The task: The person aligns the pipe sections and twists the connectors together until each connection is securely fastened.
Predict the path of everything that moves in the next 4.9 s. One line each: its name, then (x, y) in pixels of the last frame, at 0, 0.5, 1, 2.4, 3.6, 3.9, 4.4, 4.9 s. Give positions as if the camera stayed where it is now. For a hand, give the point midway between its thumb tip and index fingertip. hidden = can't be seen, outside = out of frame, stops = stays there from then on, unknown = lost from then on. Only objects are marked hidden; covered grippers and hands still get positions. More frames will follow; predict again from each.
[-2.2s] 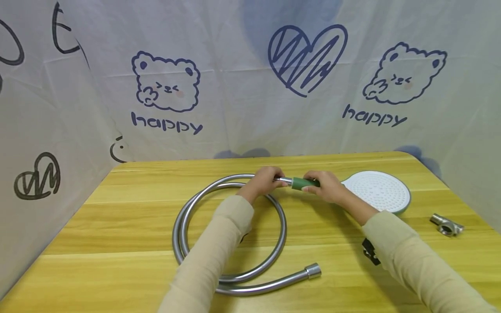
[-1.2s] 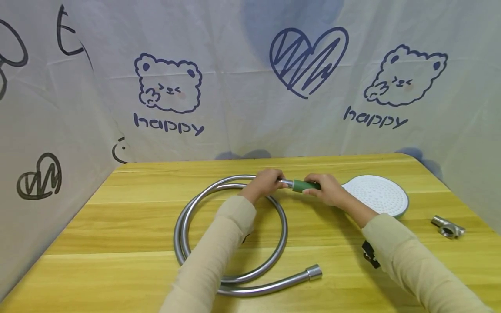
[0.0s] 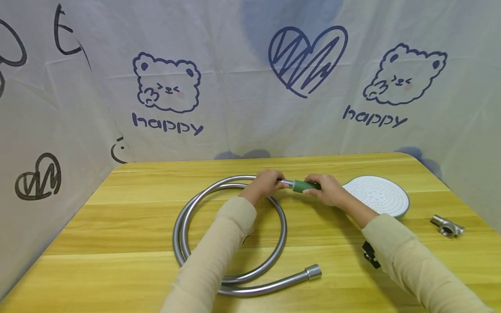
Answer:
left hand: (283, 183) (283, 184) (281, 185) (282, 183) (278, 196) (277, 205) (271, 227) (270, 251)
right hand: (299, 186) (299, 186) (299, 185) (298, 183) (306, 189) (310, 193) (320, 202) (336, 208)

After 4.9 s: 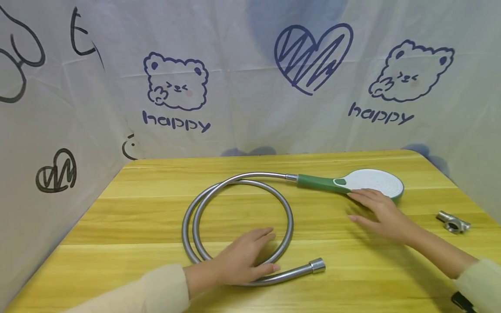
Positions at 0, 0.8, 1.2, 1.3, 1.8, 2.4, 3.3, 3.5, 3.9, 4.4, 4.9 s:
left hand: (275, 244) (273, 260) (273, 261) (273, 261) (269, 261) (285, 258) (303, 256) (302, 256) (301, 259) (301, 262) (306, 262)
right hand: (341, 203) (378, 212) (403, 209) (405, 209) (413, 210) (420, 212) unknown

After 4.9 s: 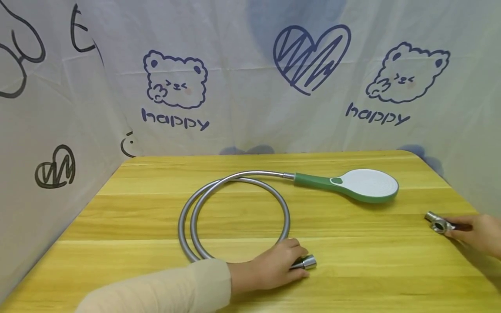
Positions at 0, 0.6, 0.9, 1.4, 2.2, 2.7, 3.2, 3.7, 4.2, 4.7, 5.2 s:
metal angle valve: (440, 223) (426, 219) (414, 217) (401, 218) (387, 221) (376, 224) (363, 226) (349, 231) (337, 236) (328, 246) (323, 250)
left hand: (304, 260) (305, 259) (305, 260) (304, 259) (302, 256) (296, 252) (294, 251) (294, 249) (294, 252) stops
right hand: (432, 222) (419, 220) (407, 218) (396, 220) (382, 222) (372, 223) (360, 224) (346, 228) (334, 233) (325, 241) (320, 246)

